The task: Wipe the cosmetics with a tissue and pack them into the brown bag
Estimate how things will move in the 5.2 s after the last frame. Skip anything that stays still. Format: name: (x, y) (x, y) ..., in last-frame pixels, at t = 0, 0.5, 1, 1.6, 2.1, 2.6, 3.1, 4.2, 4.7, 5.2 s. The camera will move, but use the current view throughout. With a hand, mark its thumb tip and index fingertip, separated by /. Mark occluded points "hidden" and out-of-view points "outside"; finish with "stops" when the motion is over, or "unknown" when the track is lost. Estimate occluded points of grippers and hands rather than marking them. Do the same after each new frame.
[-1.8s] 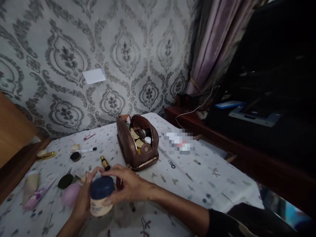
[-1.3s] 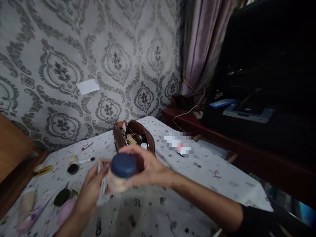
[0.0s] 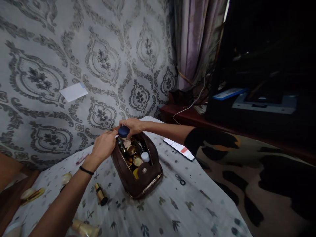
white tissue: (117, 137) (117, 137) (116, 137) (116, 137) (116, 137) (117, 137) (113, 136) (103, 135) (100, 161) hidden
left hand: (113, 137)/(118, 133) (113, 137)/(118, 133) (113, 137)/(118, 134) (113, 137)/(117, 138) (113, 137)/(118, 135) (112, 137)/(120, 134) (110, 137)/(119, 130) (105, 137)/(110, 130) (103, 158)/(108, 153) (109, 148)/(121, 140)
right hand: (128, 138)/(120, 129) (127, 138)/(119, 130) (127, 135)/(117, 129) (123, 134)/(117, 129) (128, 141)/(117, 137) (128, 141)/(116, 136) (129, 139)/(122, 136) (127, 139)/(120, 134) (126, 137)/(115, 135) unknown

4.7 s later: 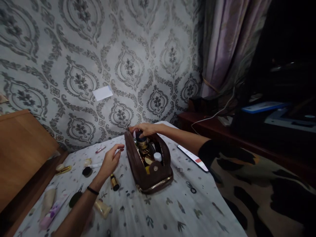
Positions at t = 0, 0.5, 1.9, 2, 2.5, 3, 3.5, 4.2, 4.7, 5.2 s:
white tissue: (118, 152) hidden (106, 174) (100, 189) (73, 215) (57, 213) (78, 219) outside outside outside
pink round jar: hidden hidden (76, 217) (76, 217) (76, 217) (76, 217) (83, 222) (97, 230) (101, 222) outside
left hand: (121, 151)/(124, 147) (127, 143)/(138, 138) (109, 171)/(113, 166) (106, 184)/(111, 179) (80, 205)/(87, 201) (64, 203)/(70, 198) (81, 209)/(83, 208) (97, 201)/(95, 219) (89, 196)/(94, 206) (108, 212)/(115, 200)

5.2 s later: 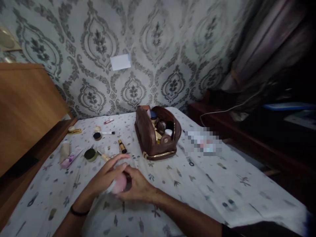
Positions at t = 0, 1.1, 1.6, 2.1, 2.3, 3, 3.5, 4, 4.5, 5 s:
white tissue: (111, 188) (121, 173) (111, 174) (118, 176) (122, 177) (121, 176) (122, 182) (121, 176) (112, 178) (118, 181)
pink round jar: (119, 183) (125, 161) (118, 168) (121, 167) (126, 162) (128, 166) (127, 170) (125, 174) (123, 171) (130, 161)
left hand: (126, 162)/(130, 157) (117, 146)/(123, 154) (107, 145)/(118, 159) unknown
right hand: (115, 196)/(114, 174) (122, 170)/(125, 154) (119, 177)/(120, 157) (120, 179)/(121, 155) (122, 175)/(124, 152) (126, 176)/(127, 158) (120, 183)/(123, 165) (122, 182)/(120, 167) (120, 184)/(118, 167) (126, 170)/(128, 152)

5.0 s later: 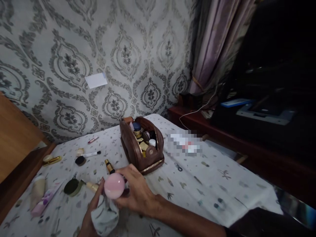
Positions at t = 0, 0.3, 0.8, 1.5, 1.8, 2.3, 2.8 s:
white tissue: (105, 216) (103, 211) (106, 207) (107, 208) (105, 203) (135, 129) hidden
pink round jar: (115, 186) (132, 150) (138, 130) (138, 131) (138, 128) (141, 128) (140, 113)
left hand: (105, 179)/(113, 176) (107, 178)/(114, 181) (111, 180)/(114, 183) (113, 180)/(115, 183) (109, 175)/(112, 178) (141, 105)/(144, 110) unknown
right hand: (112, 199)/(112, 177) (127, 160)/(131, 143) (139, 134)/(139, 126) (136, 131)/(139, 130) (137, 130)/(140, 126) (138, 130)/(138, 125) (138, 120)/(140, 109)

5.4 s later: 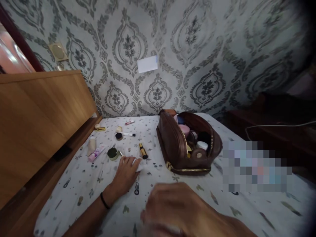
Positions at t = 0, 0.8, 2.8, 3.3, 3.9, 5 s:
white tissue: (140, 167) (130, 135) hidden hidden (86, 143) (139, 177)
dark green round jar: (113, 154) (113, 154) (113, 154) (113, 154) (113, 154) (142, 167)
slim cream and gold tube: (121, 155) (121, 166) stops
left hand: (137, 169)/(142, 161) (135, 136)/(130, 143) unknown
right hand: (149, 225)/outside (148, 168)/(141, 157) (144, 171)/(141, 157) (145, 176)/(142, 161) (146, 173)/(141, 159) (145, 163)/(139, 170)

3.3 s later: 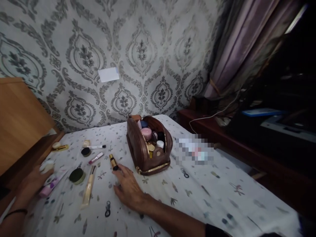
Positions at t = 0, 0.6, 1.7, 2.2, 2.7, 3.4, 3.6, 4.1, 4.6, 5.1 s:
white tissue: hidden (34, 172) (104, 194) (98, 178) (103, 202) (107, 198) (108, 191) (112, 193) (101, 183) (102, 188)
dark green round jar: (77, 176) (77, 176) (108, 181) (106, 192) (107, 186) (112, 186) (111, 179) (111, 181) (113, 180) (114, 180)
right hand: (116, 189)/(111, 173) (117, 185)/(111, 171) (110, 175)/(106, 185) (106, 194)/(105, 187) (110, 193)/(111, 181) (109, 195)/(108, 187) (110, 188)/(109, 179) (109, 182)/(110, 182) (108, 187)/(108, 177) (109, 191)/(113, 171)

